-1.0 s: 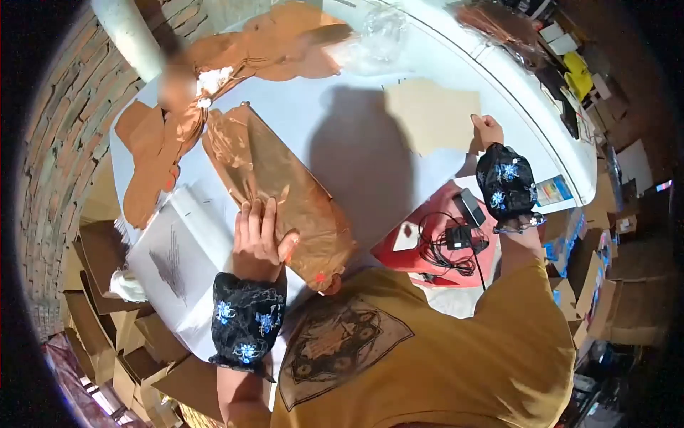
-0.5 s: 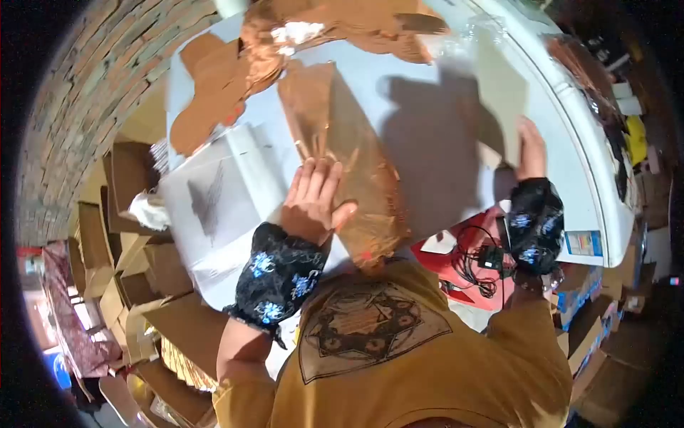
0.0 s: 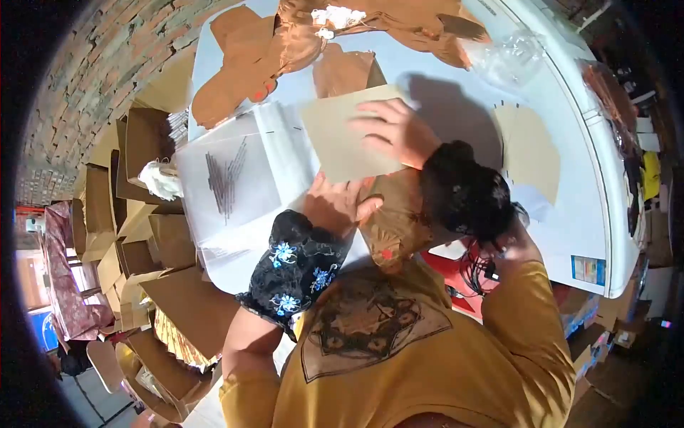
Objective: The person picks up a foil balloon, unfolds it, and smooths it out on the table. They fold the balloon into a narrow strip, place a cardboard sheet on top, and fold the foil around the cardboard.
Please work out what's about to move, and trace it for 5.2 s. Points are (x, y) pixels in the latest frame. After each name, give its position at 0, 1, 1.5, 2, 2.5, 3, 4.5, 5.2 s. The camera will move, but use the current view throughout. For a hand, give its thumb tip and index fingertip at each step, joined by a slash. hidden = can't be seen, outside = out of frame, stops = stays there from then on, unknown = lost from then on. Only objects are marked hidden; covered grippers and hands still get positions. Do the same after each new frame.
copper foil balloon: (379, 184) (380, 192) (378, 161) (376, 160) (373, 158) (375, 155) (380, 159) (378, 162)
beige cardboard sheet: (353, 134) (372, 136) (457, 129) (457, 129) (457, 129) (457, 129) (515, 140) (469, 137)
left hand: (380, 201)/(369, 167) (379, 199)/(369, 161) (381, 199)/(370, 155) (372, 186)/(364, 144) (357, 174)/(369, 133) (361, 152)/(366, 117) (358, 157)/(371, 132) (363, 157)/(359, 143)
right hand: (370, 136)/(356, 119) (390, 151)/(379, 129) (390, 157)/(384, 135) (384, 192)/(385, 150) (384, 194)/(384, 157) (384, 191)/(384, 157) (493, 128)/(490, 109) (416, 198)/(409, 167)

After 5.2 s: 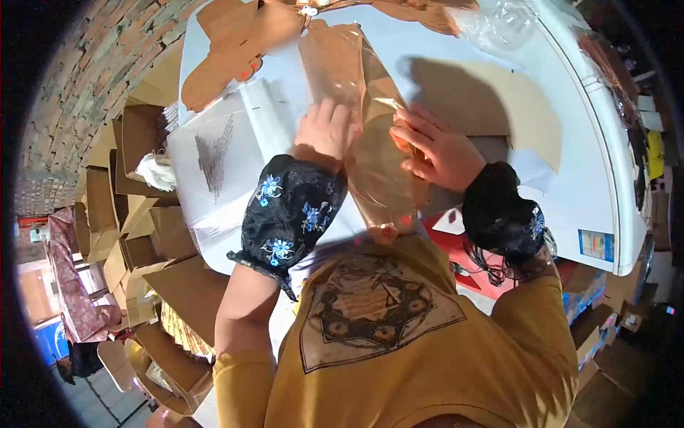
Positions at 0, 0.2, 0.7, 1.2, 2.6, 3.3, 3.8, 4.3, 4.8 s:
left hand: (351, 125)/(346, 111) (355, 126)/(347, 111) (349, 126)/(355, 105) (356, 124)/(358, 99) (342, 108)/(357, 80) (347, 120)/(358, 95) (351, 121)/(360, 101) stops
right hand: (409, 163)/(398, 130) (423, 146)/(410, 120) (394, 193)/(388, 144) (401, 186)/(399, 140) (392, 184)/(380, 148) (384, 184)/(381, 143) (384, 183)/(382, 141) (375, 143)/(369, 101) (353, 72)/(366, 41)

